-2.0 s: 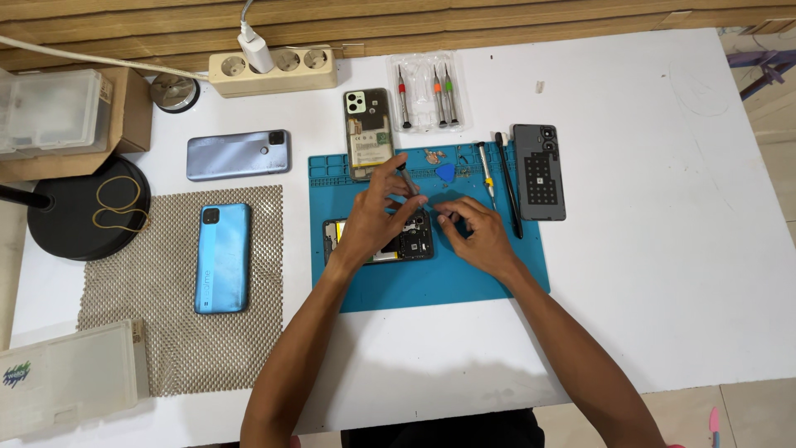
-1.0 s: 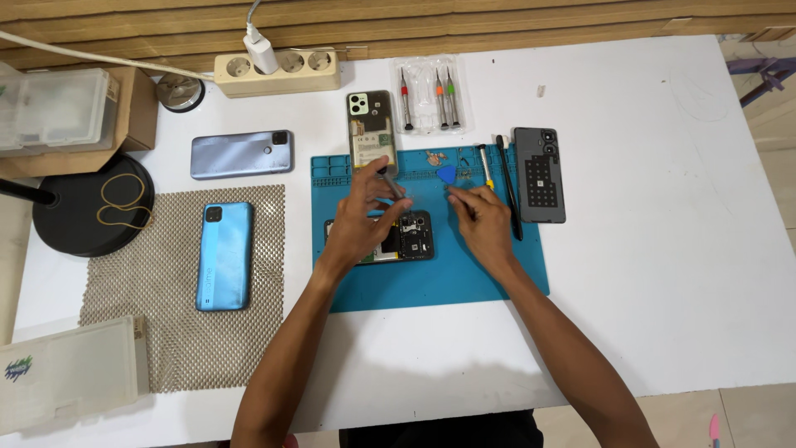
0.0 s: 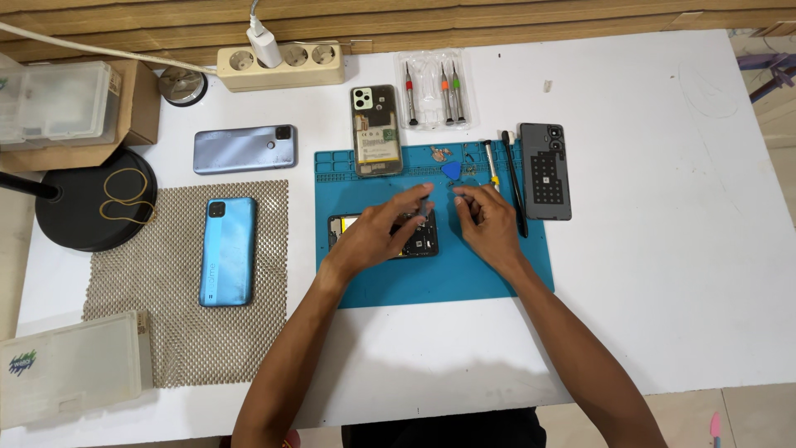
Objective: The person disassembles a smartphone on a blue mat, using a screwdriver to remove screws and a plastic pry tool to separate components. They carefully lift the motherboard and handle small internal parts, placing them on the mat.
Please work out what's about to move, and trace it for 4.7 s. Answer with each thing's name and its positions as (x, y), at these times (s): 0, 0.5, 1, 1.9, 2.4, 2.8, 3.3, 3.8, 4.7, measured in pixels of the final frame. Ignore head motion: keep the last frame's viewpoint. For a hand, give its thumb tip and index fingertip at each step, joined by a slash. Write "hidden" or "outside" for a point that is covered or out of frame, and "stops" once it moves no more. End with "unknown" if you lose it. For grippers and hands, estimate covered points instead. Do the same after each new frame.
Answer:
silver precision screwdriver with black cap: (422, 205) (424, 203) (419, 204) (420, 203) (419, 202) (419, 201) (419, 200) (415, 188) (393, 194)
left hand: (424, 227)/(426, 184) (425, 215)/(431, 181) (421, 215)/(426, 187) (426, 217)/(426, 181) (433, 214)/(425, 179) (434, 214)/(426, 183) (430, 218)/(421, 183) (426, 207)/(406, 157) (401, 213)/(391, 165)
right hand: (456, 202)/(454, 190) (456, 204)/(454, 192) (455, 204)/(453, 194) (455, 206)/(451, 195) (453, 207)/(449, 198) (453, 206)/(449, 197) (447, 212)/(443, 199) (431, 238)/(435, 217) (469, 196)/(463, 179)

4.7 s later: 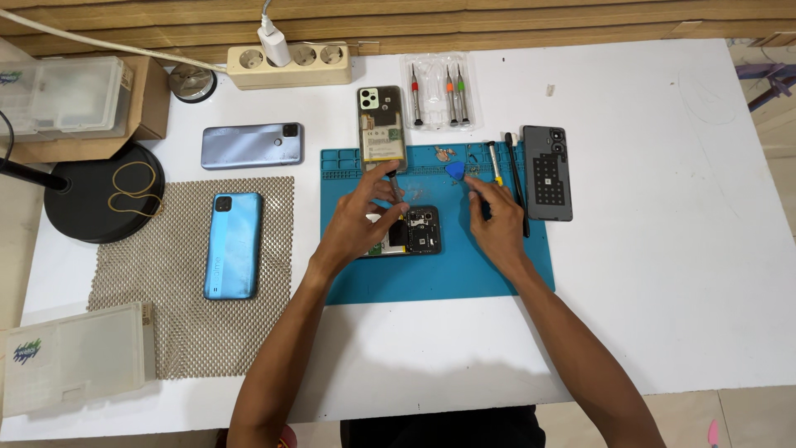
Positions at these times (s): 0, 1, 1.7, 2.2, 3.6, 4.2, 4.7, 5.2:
silver precision screwdriver with black cap: (397, 192) (407, 216) (397, 211) (402, 215) (404, 210) (399, 212) (394, 207) (394, 201)
left hand: (404, 210)/(395, 162) (414, 231)/(415, 197) (408, 225)/(397, 197) (414, 229)/(409, 196) (412, 229)/(402, 192) (413, 223)/(403, 191) (409, 220)/(389, 184) (403, 212)/(388, 178)
right hand: (471, 195)/(466, 178) (466, 197)/(467, 182) (466, 196)/(466, 182) (463, 197)/(463, 184) (463, 199)/(463, 186) (500, 184)/(494, 172) (471, 195)/(469, 186) (456, 206)/(455, 201)

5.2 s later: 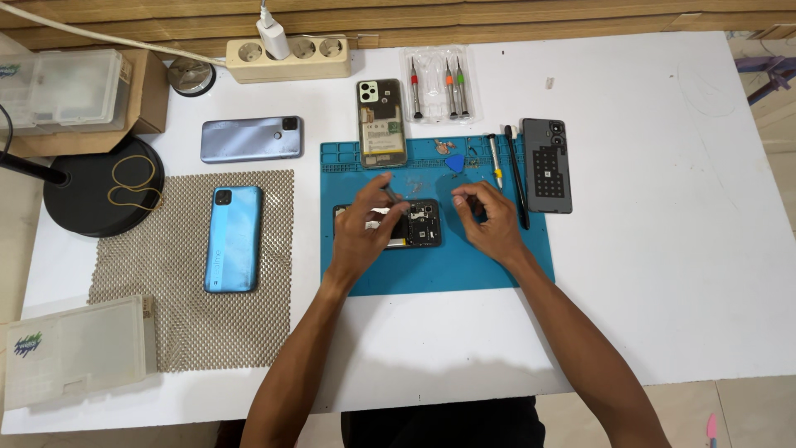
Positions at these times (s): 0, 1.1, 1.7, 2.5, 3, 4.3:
silver precision screwdriver with black cap: (393, 195) (380, 191) (367, 186) (374, 184) (372, 182) (399, 186)
left hand: (402, 207)/(387, 172) (393, 201)/(364, 165) (382, 197)/(350, 164) (387, 194)/(359, 159) (384, 193)/(356, 159) (403, 198)/(401, 166)
right hand: (455, 201)/(454, 196) (425, 237)/(427, 217) (450, 204)/(451, 195) (463, 196)/(467, 172) stops

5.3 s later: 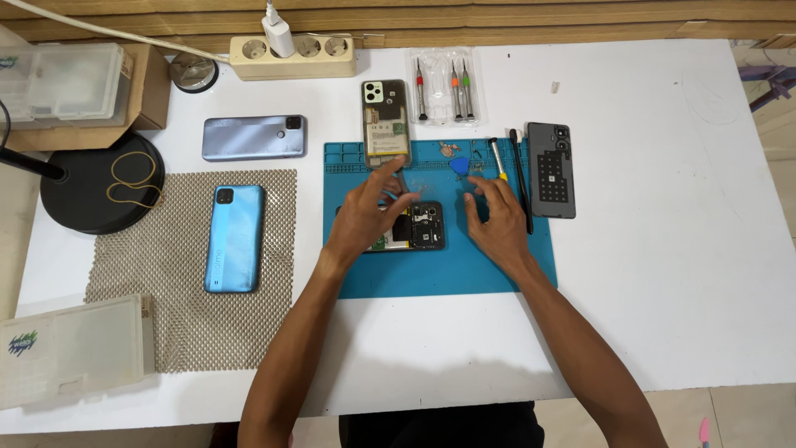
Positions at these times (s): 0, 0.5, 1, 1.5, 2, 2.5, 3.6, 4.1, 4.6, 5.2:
silver precision screwdriver with black cap: (403, 185) (389, 198) (398, 209) (417, 225) (417, 224) (416, 223) (414, 225) (418, 230) (411, 227) (407, 220)
left hand: (414, 199)/(401, 156) (400, 213)/(377, 165) (409, 229)/(392, 181) (416, 240)/(425, 208) (417, 242)/(425, 201) (421, 239)/(424, 204) (418, 244)/(420, 206) (423, 248)/(425, 213) (424, 244)/(416, 202) (412, 241)/(404, 197)
right hand: (467, 198)/(469, 179) (465, 198)/(467, 180) (432, 260)/(436, 195) (431, 252)/(436, 190) (428, 254)/(437, 187) (429, 254)/(441, 185) (437, 237)/(442, 186) (439, 236)/(440, 187) stops

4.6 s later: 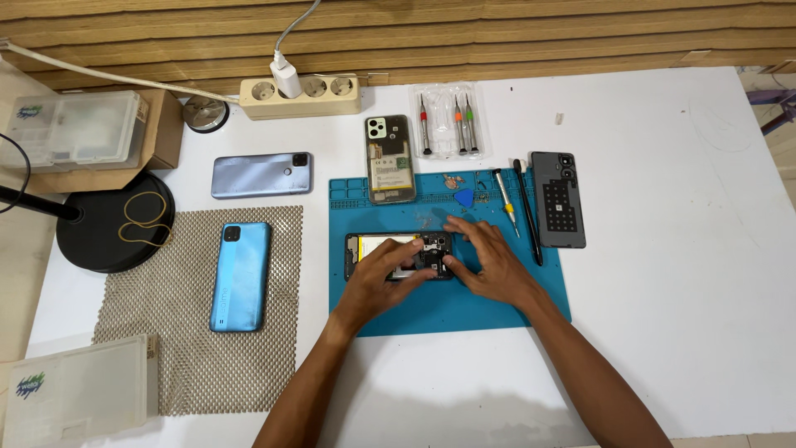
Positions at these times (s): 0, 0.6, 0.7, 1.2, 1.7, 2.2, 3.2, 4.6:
silver precision screwdriver with black cap: (417, 260) (413, 254) (403, 249) (395, 236) (393, 236) (410, 244) (435, 265) (426, 263)
left hand: (430, 277)/(422, 236) (418, 274)/(409, 231) (415, 267)/(394, 221) (409, 252)/(377, 211) (406, 251)/(372, 211) (421, 264)/(399, 216) (434, 283)/(441, 253) (438, 275)/(436, 239)
right hand: (446, 263)/(447, 218) (446, 262)/(448, 219) (446, 264)/(447, 220) (433, 273)/(436, 261) (480, 223)/(480, 211) (457, 247)/(453, 229) (457, 242)/(475, 258) (457, 243)/(469, 255)

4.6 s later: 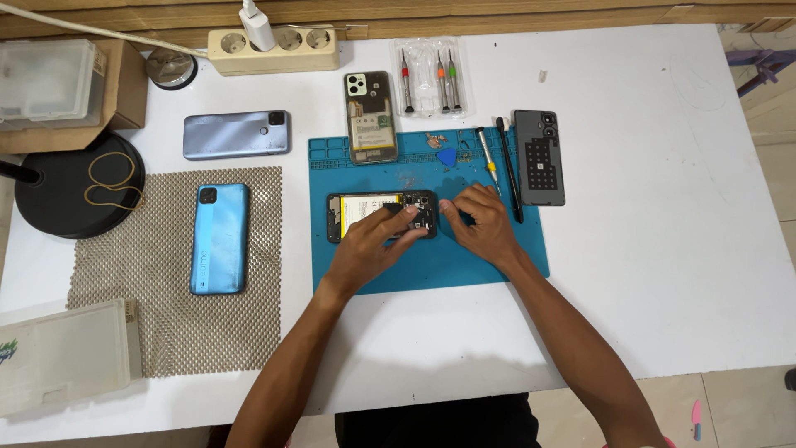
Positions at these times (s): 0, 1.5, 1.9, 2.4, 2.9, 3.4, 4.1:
silver precision screwdriver with black cap: (409, 224) (411, 222) (413, 218) (406, 212) (391, 201) (428, 210) (440, 206)
left hand: (421, 237)/(419, 199) (411, 238)/(413, 209) (411, 235)/(410, 209) (412, 232)/(402, 190) (407, 215)/(377, 176) (431, 228)/(424, 190) (441, 219)/(444, 192)
right hand: (441, 205)/(453, 217) (441, 205)/(450, 216) (441, 205)/(452, 216) (437, 216)/(437, 212) (425, 251)/(426, 218) (427, 251)/(429, 201) (428, 248)/(436, 193)

